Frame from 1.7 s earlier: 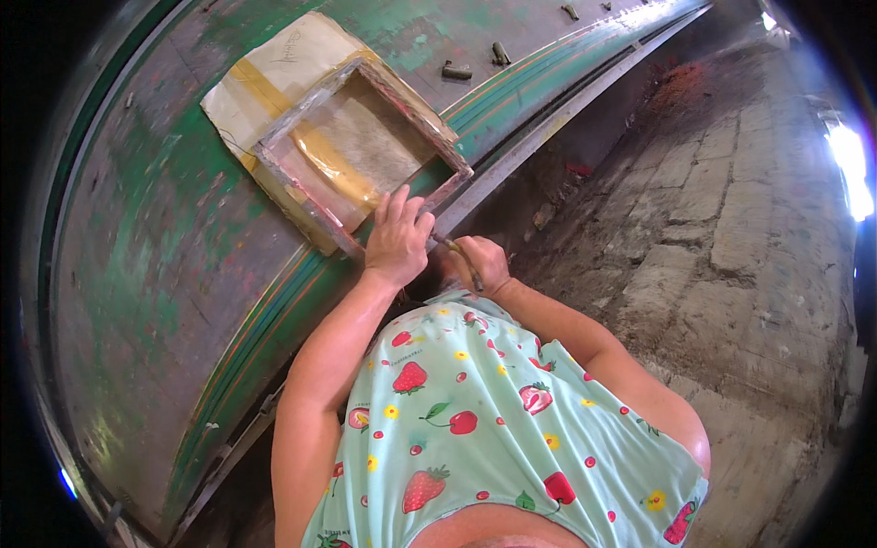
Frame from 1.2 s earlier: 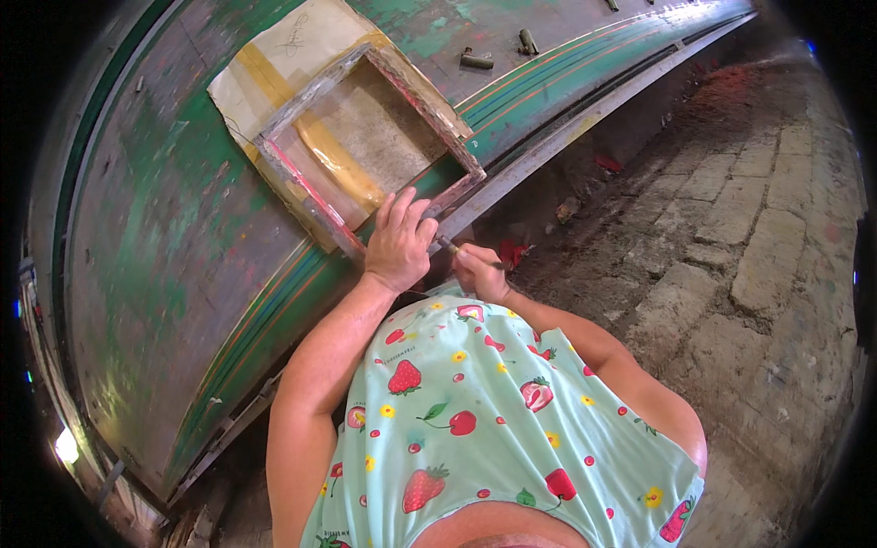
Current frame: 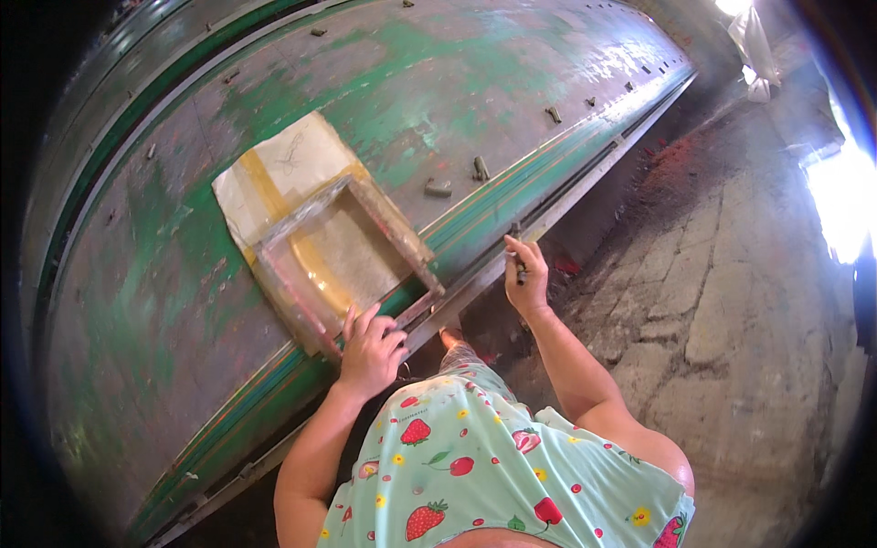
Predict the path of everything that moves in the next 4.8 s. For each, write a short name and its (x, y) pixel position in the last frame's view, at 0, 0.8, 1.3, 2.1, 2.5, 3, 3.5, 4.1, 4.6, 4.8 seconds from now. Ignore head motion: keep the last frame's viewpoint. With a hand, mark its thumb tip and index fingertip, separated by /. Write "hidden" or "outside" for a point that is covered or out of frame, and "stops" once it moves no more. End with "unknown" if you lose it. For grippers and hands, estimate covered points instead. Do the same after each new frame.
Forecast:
wooden screen-printing frame: (348, 263) (339, 274) (345, 243) (507, 150) (509, 153) (510, 153) (502, 153) (505, 151) stops
white cardboard sheet with yellow tape: (318, 226) (301, 229) (314, 200) (455, 130) stops
metal T-handle socket wrench: (518, 256) (457, 171) (461, 174) (574, 131) (585, 117) stops
small metal stop clamp: (438, 189) (438, 189) (453, 190) (545, 144) (544, 141) (534, 144) (550, 184) (569, 242) (563, 233) (567, 230)
small metal stop clamp: (481, 169) (470, 185) (463, 195) (571, 134) stops
left hand: (404, 351)/(402, 340) (322, 362)/(304, 364) (310, 330)/(298, 329) (494, 217)/(478, 210) (495, 212)/(477, 210) (501, 213)/(484, 213) (502, 212)/(458, 206) (503, 212)/(469, 203) (465, 221)/(456, 210) (450, 224)/(437, 210)
right hand: (509, 259)/(506, 240) (442, 183)/(449, 174) (456, 198)/(459, 188) (568, 132)/(569, 126) (556, 137)/(551, 127) (545, 144)/(541, 136) (555, 129)/(549, 125) (569, 219)/(569, 221) (563, 218)/(563, 212) (567, 215)/(567, 203)

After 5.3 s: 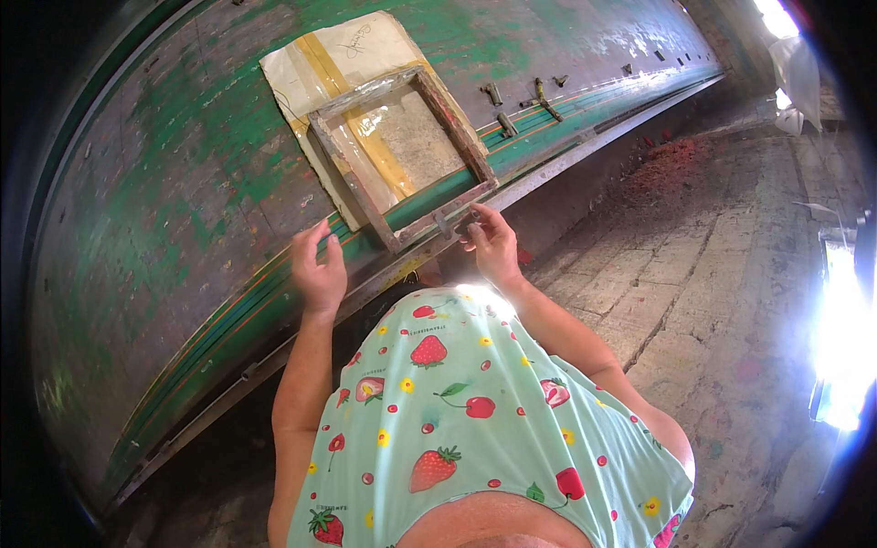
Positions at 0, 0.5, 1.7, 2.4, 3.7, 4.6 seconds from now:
metal T-handle socket wrench: (543, 100) (543, 100) (543, 100) (543, 100) (545, 165) (473, 248)
small metal stop clamp: (470, 230) (452, 221) (445, 231) hidden hidden hidden
left hand: (332, 236)/(327, 220) (426, 242)/(436, 200) (437, 229)/(449, 212) (434, 235)/(445, 216) (432, 235)/(438, 227) (435, 231)/(446, 217)
right hand: (470, 228)/(468, 209) (461, 231)/(453, 215) (455, 237)/(457, 232) (447, 238)/(445, 242) (533, 167)/(537, 142) (466, 243)/(460, 246)

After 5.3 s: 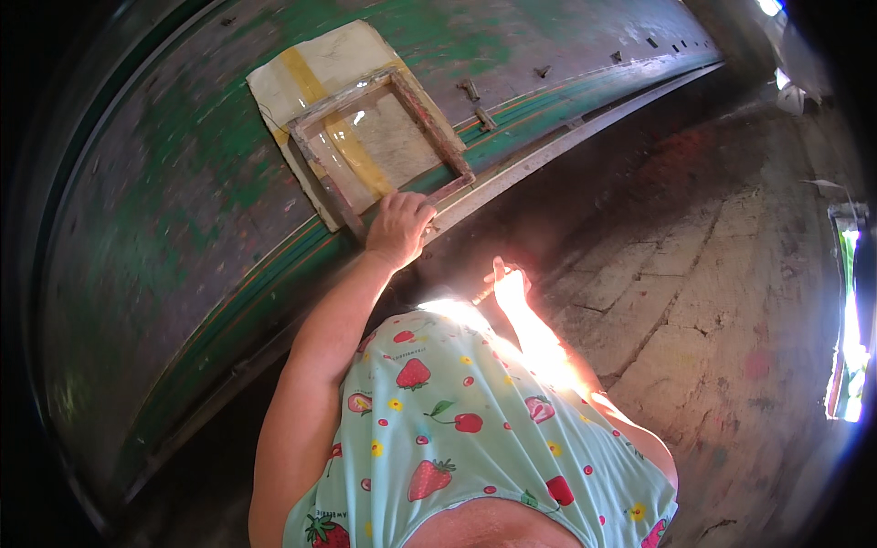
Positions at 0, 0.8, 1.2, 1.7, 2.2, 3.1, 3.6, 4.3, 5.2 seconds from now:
metal T-handle socket wrench: (493, 284) (460, 249) (457, 247) (451, 249) (455, 238) (464, 252) (452, 249) (539, 200) (448, 242)
left hand: (422, 229)/(431, 213) (415, 228)/(425, 214) (417, 231)/(419, 225) (415, 233)/(418, 226) (420, 234)/(429, 207) (419, 235)/(420, 230) (413, 238)/(419, 230) (354, 225)/(319, 213) (363, 229)/(331, 212)
right hand: (491, 261)/(489, 270) (457, 248)/(461, 241) (446, 254)/(452, 251) (446, 245)/(440, 256) (454, 250)/(452, 236) (446, 261)/(444, 252) (445, 258)/(442, 262) (520, 211)/(522, 201) (435, 263)/(423, 262)

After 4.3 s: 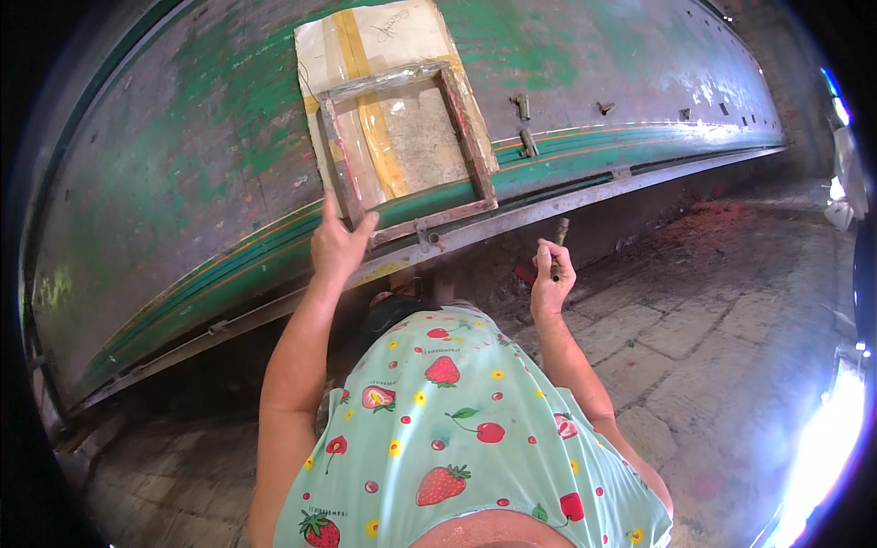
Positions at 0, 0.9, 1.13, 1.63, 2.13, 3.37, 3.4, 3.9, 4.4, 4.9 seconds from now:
metal T-handle socket wrench: (558, 247) (449, 268) (447, 273) (468, 284) (454, 267) (446, 265) (447, 264) (540, 244) (474, 260) (537, 236)
left hand: (362, 216)/(331, 193) (371, 223)/(343, 195) (371, 223)/(343, 194) (371, 220)/(341, 196) (418, 247)/(435, 221) (425, 242)/(433, 236) (424, 244)/(435, 235) (363, 214)/(334, 199) (369, 220)/(353, 203) (364, 219)/(347, 191)
right hand: (536, 249)/(541, 238) (432, 279)/(421, 276) (433, 284)/(421, 278) (460, 283)/(459, 265) (455, 271)/(459, 259) (448, 259)/(443, 272) (449, 259)/(443, 272) (521, 237)/(525, 230) (457, 257)/(463, 244) (521, 240)/(523, 222)

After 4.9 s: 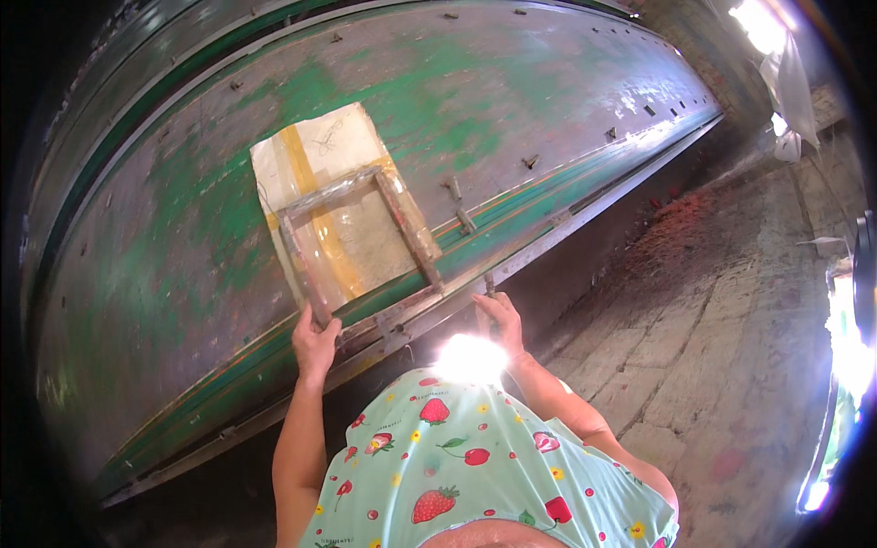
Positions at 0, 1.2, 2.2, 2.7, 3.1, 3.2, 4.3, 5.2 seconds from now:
wooden screen-printing frame: (359, 251) (358, 253) (358, 253) (358, 247) (434, 191) (456, 183) (530, 166) (525, 168)
white cardboard sheet with yellow tape: (338, 203) (338, 203) (338, 203) (337, 200) (406, 157) (424, 151) (493, 134) (489, 139)
metal T-handle socket wrench: (492, 301) (555, 194) (528, 230) (504, 248) (544, 215) (554, 206) (608, 148) (608, 148)
small metal stop clamp: (466, 222) (458, 191) (227, 301) (240, 319) stops
small metal stop clamp: (454, 188) (455, 178) (229, 294) (234, 306) stops
small metal stop clamp: (530, 162) (530, 162) (530, 162) (530, 162) (530, 162) (530, 162) (576, 159) (583, 215)
left hand: (338, 321)/(319, 298) (459, 211)/(447, 179) (241, 292)/(223, 296) (316, 303)/(302, 304) (390, 244)/(369, 235) (414, 237)/(395, 229) (508, 211)/(477, 193) (510, 207)/(480, 193)
right hand: (479, 309)/(475, 293) (542, 202)/(537, 191) (518, 240)/(510, 227) (492, 261)/(481, 245) (528, 225)/(523, 209) (539, 215)/(534, 199) (581, 163)/(578, 154) (583, 222)/(582, 206)

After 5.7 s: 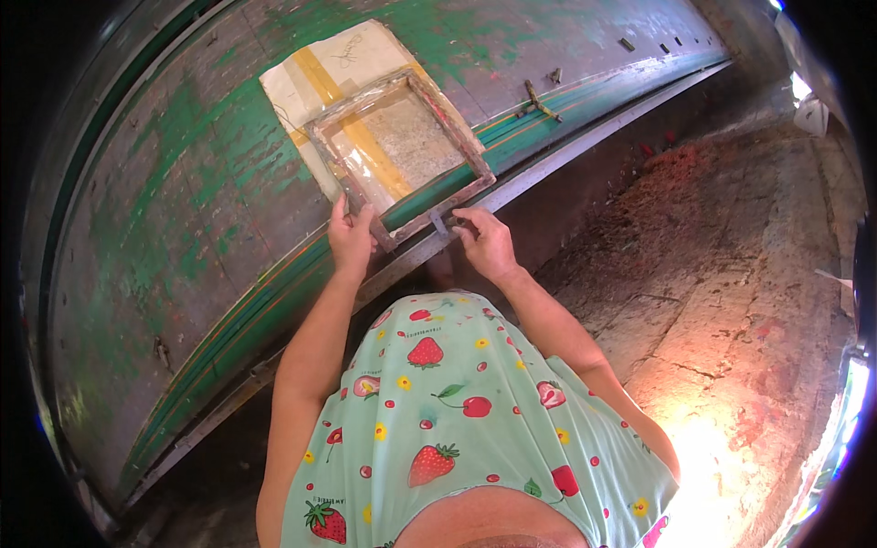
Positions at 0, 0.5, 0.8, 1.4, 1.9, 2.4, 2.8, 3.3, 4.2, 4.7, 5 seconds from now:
metal T-handle socket wrench: (536, 101) (536, 101) (536, 101) (536, 101) (536, 101) (536, 101) (536, 101) (536, 101) (519, 107) (512, 225) (480, 264)
left hand: (370, 208)/(347, 195) (346, 210)/(337, 202) (453, 235)/(437, 238) (602, 341)/(592, 333) (592, 323)/(581, 316) (581, 341)/(570, 331) (566, 402)/(551, 393) (428, 249)/(440, 209) (427, 236)/(437, 224) (432, 235)/(440, 219) (430, 230)/(443, 216)
right hand: (457, 230)/(457, 212) (450, 228)/(449, 213) (472, 204)/(467, 192) (525, 242)/(523, 246) (509, 248)/(505, 248) (501, 247)/(494, 247) (489, 292)/(492, 290) (507, 292)/(509, 287) (522, 120)/(514, 105) (500, 221)/(501, 201) (476, 265)/(476, 251)

